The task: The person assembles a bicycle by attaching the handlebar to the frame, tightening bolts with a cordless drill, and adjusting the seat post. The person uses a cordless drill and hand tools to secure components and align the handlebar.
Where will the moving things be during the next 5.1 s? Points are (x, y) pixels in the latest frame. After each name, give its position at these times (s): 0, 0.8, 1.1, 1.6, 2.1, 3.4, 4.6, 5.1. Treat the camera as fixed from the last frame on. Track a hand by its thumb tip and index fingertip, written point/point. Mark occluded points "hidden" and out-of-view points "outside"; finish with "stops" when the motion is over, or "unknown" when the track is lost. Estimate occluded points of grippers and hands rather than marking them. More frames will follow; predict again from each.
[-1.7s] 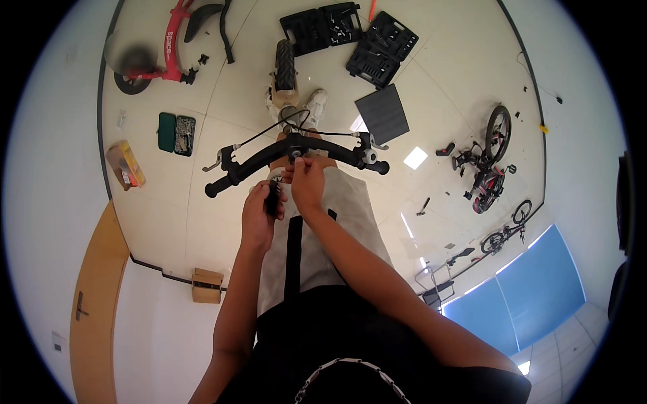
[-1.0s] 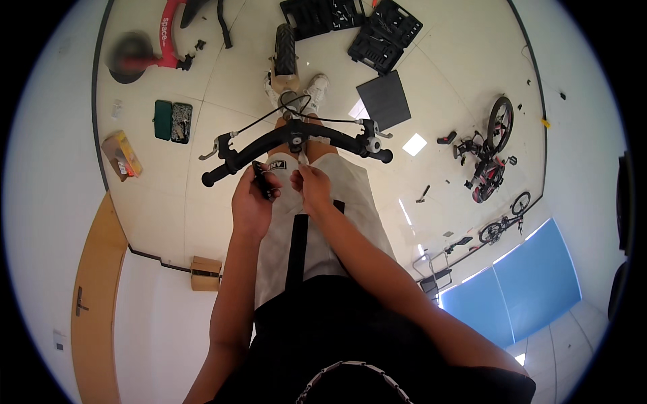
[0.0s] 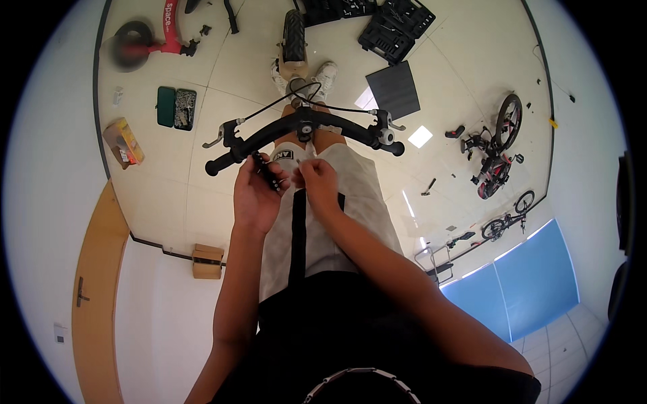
hex key set in black holder: (267, 173) (300, 171) (302, 173) (310, 175) (312, 176) (278, 172) (273, 173) (278, 170)
left hand: (249, 158)/(265, 160) (287, 156)/(306, 159) (294, 157)/(308, 156) (302, 160)/(312, 162) (305, 160)/(315, 162) (267, 158)/(280, 161) (261, 160)/(276, 159) (269, 157)/(284, 158)
right hand: (305, 160)/(302, 166) (310, 178)/(315, 174) (311, 180)/(314, 174) (315, 176)/(322, 169) (320, 173)/(322, 174) (307, 148)/(305, 155) (298, 153)/(298, 160) (283, 168)/(289, 172)

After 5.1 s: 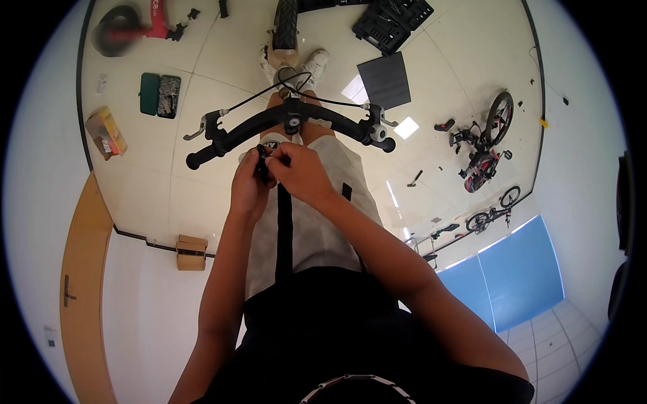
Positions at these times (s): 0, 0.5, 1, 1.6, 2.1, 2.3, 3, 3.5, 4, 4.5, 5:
hex key set in black holder: (264, 164) (274, 168) (282, 165) (258, 161) (261, 161) (259, 161) (271, 160) (271, 160) (256, 146) (274, 145) (279, 150)
left hand: (254, 150)/(270, 151) (265, 156)/(276, 154) (272, 151)/(284, 150) (245, 149)/(260, 149) (249, 150)/(263, 149) (247, 150)/(261, 149) (261, 149)/(272, 148) (261, 145)/(276, 142) (238, 133)/(257, 131) (260, 134)/(275, 128) (265, 131)/(277, 130)
right hand: (269, 162)/(275, 166) (278, 162)/(284, 161) (287, 156)/(292, 157) (295, 149)/(300, 154) (295, 134)/(300, 138) (296, 135)/(301, 137) (277, 155)/(282, 158) (286, 154)/(288, 154) (274, 180)/(280, 164) (282, 167)/(288, 161) (281, 169)/(283, 170)

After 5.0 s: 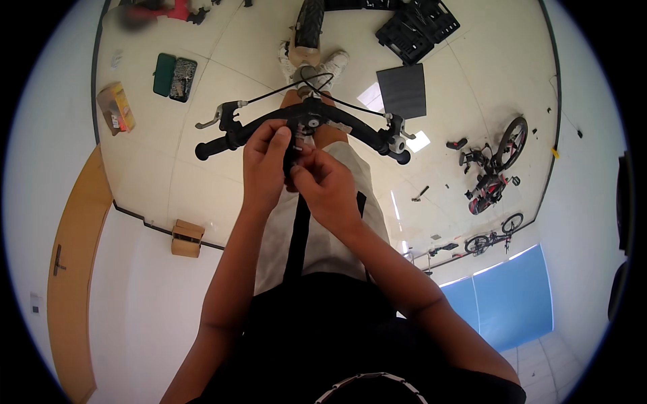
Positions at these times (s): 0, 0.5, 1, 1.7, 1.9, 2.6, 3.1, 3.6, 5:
beige children's bicycle with black handlebar: (308, 93) (308, 93) (308, 93) (314, 101) (306, 99) (312, 93) (304, 90) (305, 88) (293, 86)
hex key set in black holder: (293, 149) (305, 163) (307, 152) (344, 123) (399, 96) (396, 125) hidden hidden hidden
left hand: (282, 127)/(294, 128) (302, 143)/(309, 151) (299, 130)/(311, 138) (263, 131)/(270, 126) (203, 128)/(204, 118) (216, 138)/(196, 115) (218, 134)/(199, 101) (219, 126)/(205, 118) (210, 116)/(197, 110)
right hand: (294, 170)/(295, 171) (305, 184)/(306, 187) (303, 175)/(307, 185) (344, 139)/(339, 153) (392, 103)/(383, 116) (386, 121)/(397, 108) (367, 158)/(396, 127) (373, 146)/(386, 129) (358, 146)/(375, 125)

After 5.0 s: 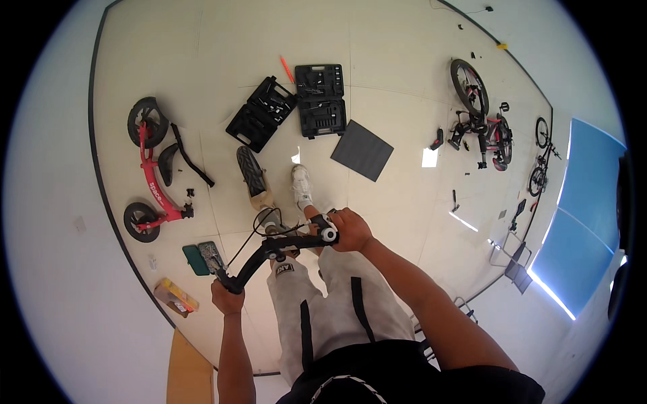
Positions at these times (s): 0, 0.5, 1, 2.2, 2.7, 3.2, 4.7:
beige children's bicycle with black handlebar: (271, 227) (274, 236) (278, 237) (334, 252) (343, 268) (364, 276) (392, 284)
left hand: (235, 279)/(224, 280) (241, 278)/(231, 283) (266, 285)/(254, 287) (342, 281)/(326, 286) (349, 292)/(338, 293) (353, 287)/(343, 286) (396, 265)/(402, 260)
right hand: (333, 236)/(329, 216) (331, 235)/(331, 217) (338, 221)/(325, 200) (368, 218)/(352, 211) (384, 245)/(371, 238) (406, 248)/(401, 239) (409, 299)/(417, 296)

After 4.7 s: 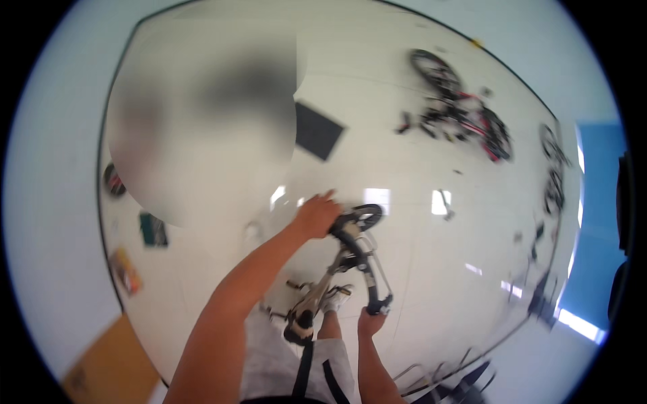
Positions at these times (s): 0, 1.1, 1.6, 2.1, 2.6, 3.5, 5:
beige children's bicycle with black handlebar: (332, 269) (433, 273) (453, 269) (465, 283) (487, 298) (498, 300) (510, 311)
left hand: (325, 224)/(333, 214) (473, 227)/(477, 224) (496, 247)/(498, 246) (499, 252)/(503, 252) (510, 261)/(514, 258) (515, 267)/(519, 262) (523, 286)/(526, 280)
right hand: (367, 310)/(380, 306) (413, 302)/(420, 307) (429, 312)/(431, 318) (439, 316)/(442, 320) (467, 326)/(471, 331) (481, 329)/(484, 331) (495, 333)/(496, 334)

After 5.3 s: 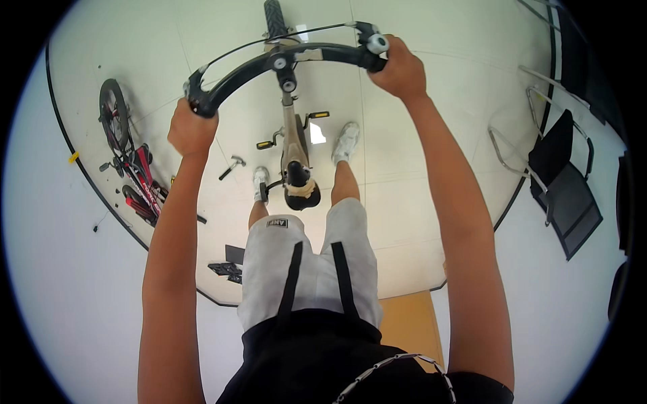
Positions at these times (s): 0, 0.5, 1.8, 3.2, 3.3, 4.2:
beige children's bicycle with black handlebar: (289, 113) (295, 69) hidden hidden hidden hidden
left hand: (211, 102)/(195, 104) (202, 78)/(186, 81) outside unknown
right hand: (373, 59)/(383, 39) (374, 23)/(380, 5) unknown

